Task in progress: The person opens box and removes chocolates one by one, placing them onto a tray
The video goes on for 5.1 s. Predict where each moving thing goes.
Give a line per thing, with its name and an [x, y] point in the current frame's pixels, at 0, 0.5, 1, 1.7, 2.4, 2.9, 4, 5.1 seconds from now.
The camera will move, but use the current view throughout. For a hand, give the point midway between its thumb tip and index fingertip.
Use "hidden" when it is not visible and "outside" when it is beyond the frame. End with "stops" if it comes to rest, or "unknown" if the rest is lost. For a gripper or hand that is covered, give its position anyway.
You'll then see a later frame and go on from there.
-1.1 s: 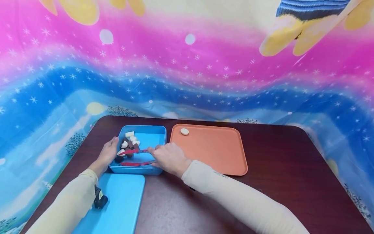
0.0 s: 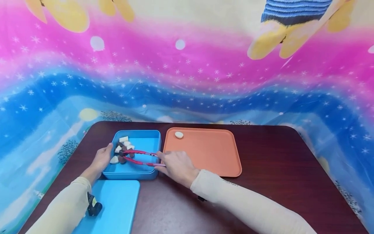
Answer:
red kitchen tongs: [145, 159] [152, 156] [165, 152] [189, 156] [203, 154] [213, 149] stops
dark half-round chocolate: [122, 154] [127, 150] [139, 142] [163, 144] [179, 142] [191, 136] stops
right hand: [157, 163] [165, 162] [176, 158] [199, 160] [214, 159] [222, 155] stops

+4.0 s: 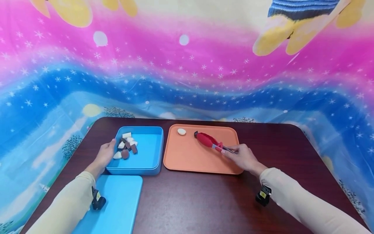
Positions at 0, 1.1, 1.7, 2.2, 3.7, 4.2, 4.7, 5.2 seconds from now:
red kitchen tongs: [216, 146] [216, 144] [210, 141] [199, 139] [160, 154] [151, 153] stops
right hand: [225, 151] [224, 151] [217, 148] [207, 147] [168, 157] [159, 156] stops

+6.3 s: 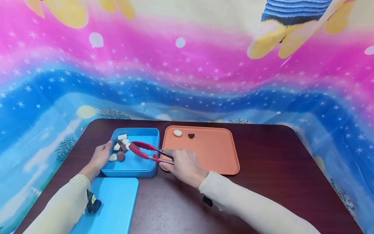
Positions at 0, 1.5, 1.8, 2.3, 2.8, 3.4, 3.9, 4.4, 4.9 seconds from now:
red kitchen tongs: [152, 153] [186, 154] [191, 154] [193, 155] [197, 151] [194, 150] [187, 150] [178, 150] [167, 151]
brown rectangular chocolate: [131, 146] [164, 144] [171, 144] [173, 149] [177, 148] stops
right hand: [162, 160] [195, 159] [200, 159] [200, 160] [204, 158] [202, 154] [196, 152] [187, 154] [175, 157]

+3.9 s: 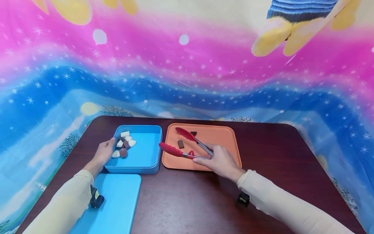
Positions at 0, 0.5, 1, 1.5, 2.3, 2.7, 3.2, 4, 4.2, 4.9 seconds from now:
red kitchen tongs: [189, 148] [180, 149] [169, 149] [161, 149] [152, 146] [151, 145] [149, 145] [150, 144] [150, 144] [155, 146]
right hand: [199, 151] [189, 153] [178, 156] [168, 152] [160, 148] [160, 150] [158, 150] [157, 148] [158, 148] [162, 151]

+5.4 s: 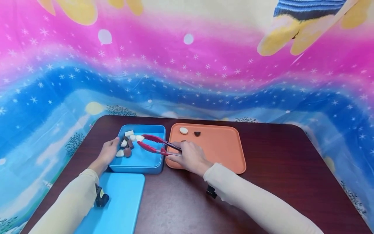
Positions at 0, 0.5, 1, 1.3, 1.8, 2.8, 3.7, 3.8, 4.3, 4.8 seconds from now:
red kitchen tongs: [162, 147] [168, 150] [177, 152] [184, 153] [196, 153] [219, 152] [230, 152] stops
white heart-shaped chocolate: [140, 138] [145, 141] [153, 141] [159, 140] [171, 140] [196, 139] [209, 140] stops
right hand: [170, 153] [178, 155] [186, 156] [193, 157] [205, 158] [229, 157] [240, 158] stops

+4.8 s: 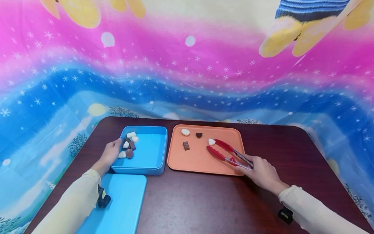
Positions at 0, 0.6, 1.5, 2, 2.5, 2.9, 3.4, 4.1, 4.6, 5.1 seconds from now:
red kitchen tongs: [231, 155] [232, 153] [202, 152] [186, 154] [174, 153] [169, 151] [160, 151] [148, 158] stops
right hand: [242, 162] [242, 157] [212, 156] [197, 158] [183, 158] [178, 156] [168, 156] [157, 161] stops

